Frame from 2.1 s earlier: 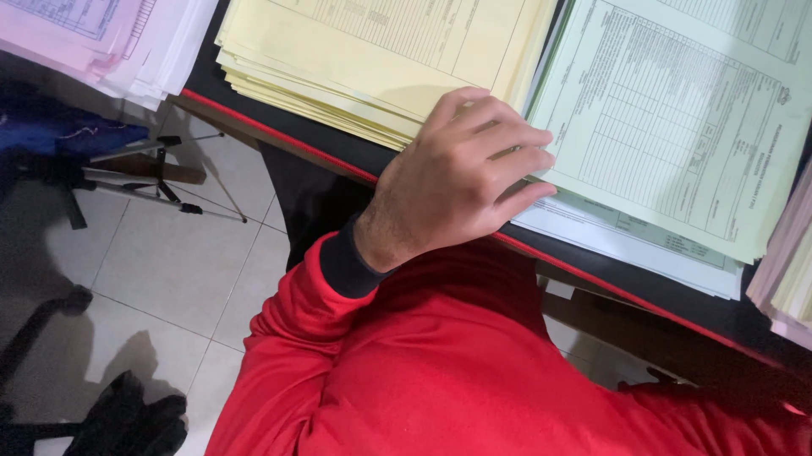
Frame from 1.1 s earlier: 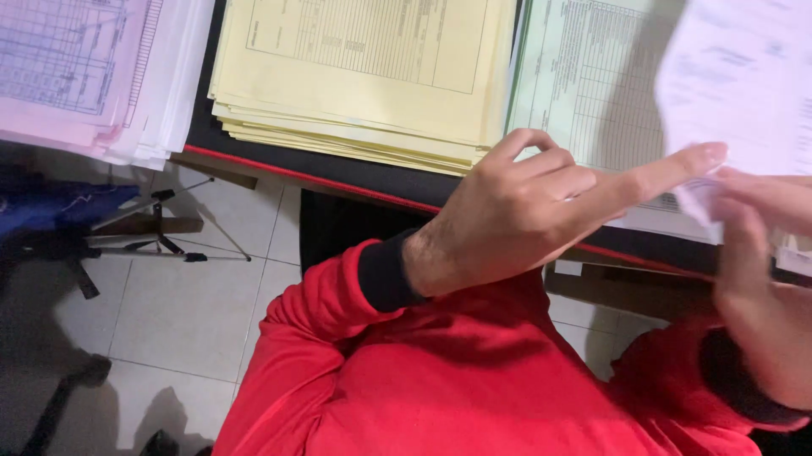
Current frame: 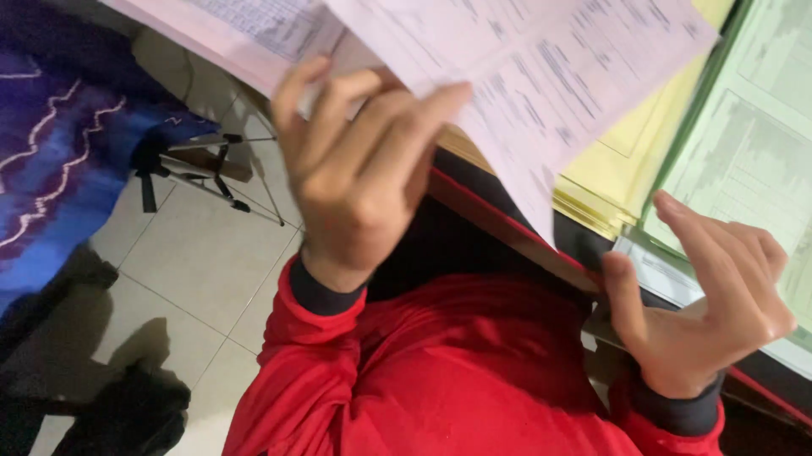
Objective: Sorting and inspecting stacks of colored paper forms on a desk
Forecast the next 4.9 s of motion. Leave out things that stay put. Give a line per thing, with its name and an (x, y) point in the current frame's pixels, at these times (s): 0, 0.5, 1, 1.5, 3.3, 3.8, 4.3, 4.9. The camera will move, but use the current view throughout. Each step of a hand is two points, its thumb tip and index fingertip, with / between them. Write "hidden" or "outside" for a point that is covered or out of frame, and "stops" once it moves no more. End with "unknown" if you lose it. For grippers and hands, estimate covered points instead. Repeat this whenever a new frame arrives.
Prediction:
pink form with boxed panels: (533, 63) outside outside outside outside outside outside hidden
left hand: (452, 93)/(447, 89) outside outside outside (612, 179)/(648, 112) (613, 177)/(654, 107) (619, 178)/(654, 112) (609, 180)/(643, 115)
right hand: (614, 237)/(657, 208) (627, 225)/(649, 199) (629, 222)/(652, 196) (626, 216)/(649, 193) unknown

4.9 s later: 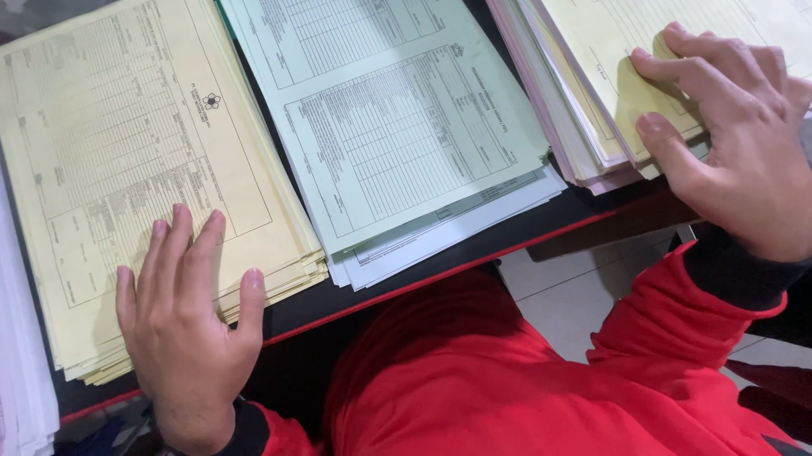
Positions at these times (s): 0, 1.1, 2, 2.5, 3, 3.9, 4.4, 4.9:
yellow form sheet: (666, 44) (668, 48) (692, 21) (672, 30) (674, 42) (569, 62) (494, 76) (229, 177)
left hand: (253, 273)/(218, 216) (258, 272)/(222, 218) (255, 276)/(217, 220) (256, 276)/(216, 219) (255, 274)/(215, 220) (254, 276)/(214, 220) (251, 272)/(208, 219) (256, 298)/(251, 299)
right hand: (650, 121)/(643, 60) (637, 121)/(634, 64) (767, 79)/(732, 59) (745, 94)/(731, 74) (728, 108)/(719, 103) unknown

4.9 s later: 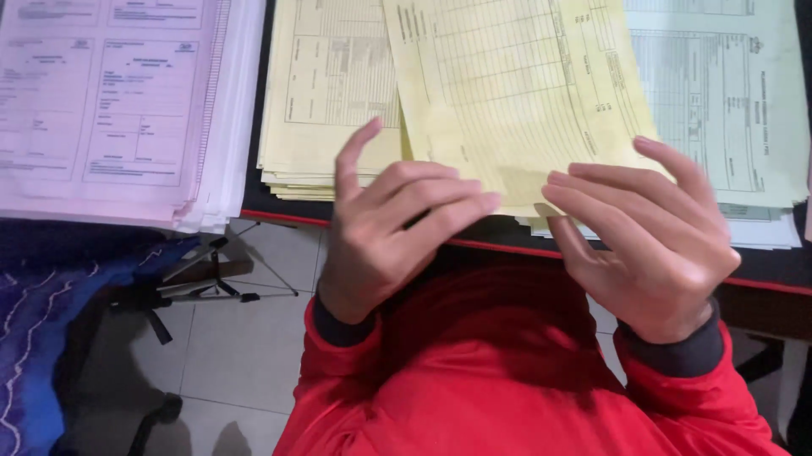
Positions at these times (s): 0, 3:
yellow form sheet: (514, 70) (388, 33)
left hand: (475, 196)/(485, 194) (411, 163)/(391, 110)
right hand: (560, 183)/(556, 199) outside

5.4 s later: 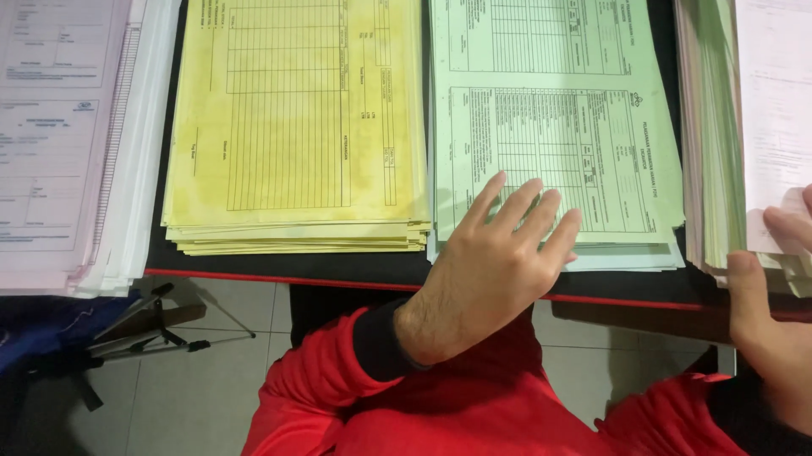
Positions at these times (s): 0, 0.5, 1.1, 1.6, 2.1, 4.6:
pink form with lined sections: hidden hidden (710, 90) (435, 112) (327, 139) outside
left hand: (568, 246)/(573, 214) (569, 246)/(564, 196) (547, 215)/(598, 212) (411, 198)/(408, 199) (395, 244)/(382, 256) outside

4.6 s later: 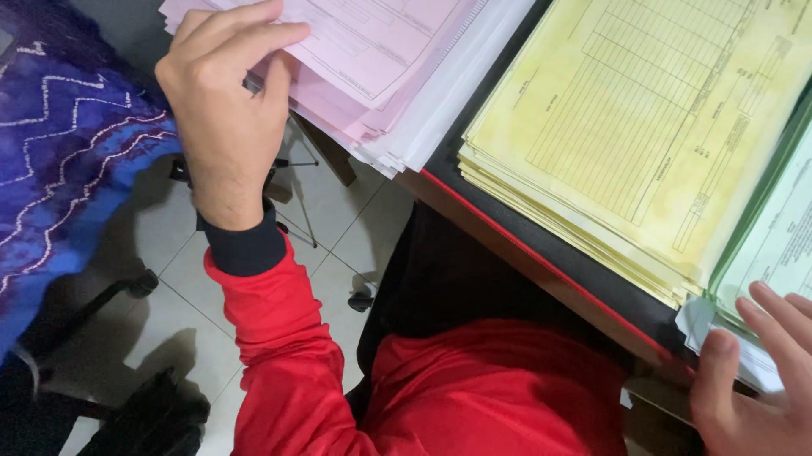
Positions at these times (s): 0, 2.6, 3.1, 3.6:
pink form with lined sections: (374, 32) (639, 39) stops
left hand: (265, 51)/(302, 28) (697, 249)/(721, 220) (697, 249)/(718, 220) (731, 269)/(768, 220)

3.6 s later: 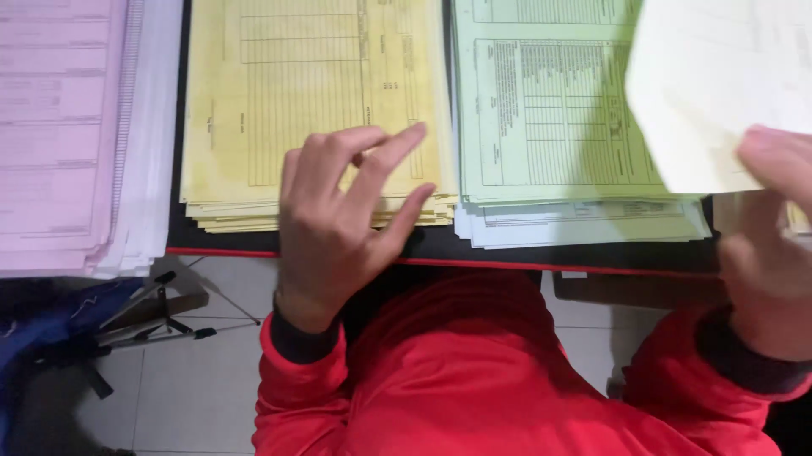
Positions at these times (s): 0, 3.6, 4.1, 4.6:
yellow form sheet: (723, 82) (287, 59) stops
green form sheet: hidden (800, 119) (517, 186) (466, 154)
left hand: (432, 178)/(409, 131) (367, 170)/(363, 140) (364, 169)/(300, 93) (347, 243)/(338, 209)
right hand: (768, 159)/(745, 148) outside (721, 300)/(736, 240) (610, 205)/(676, 203)

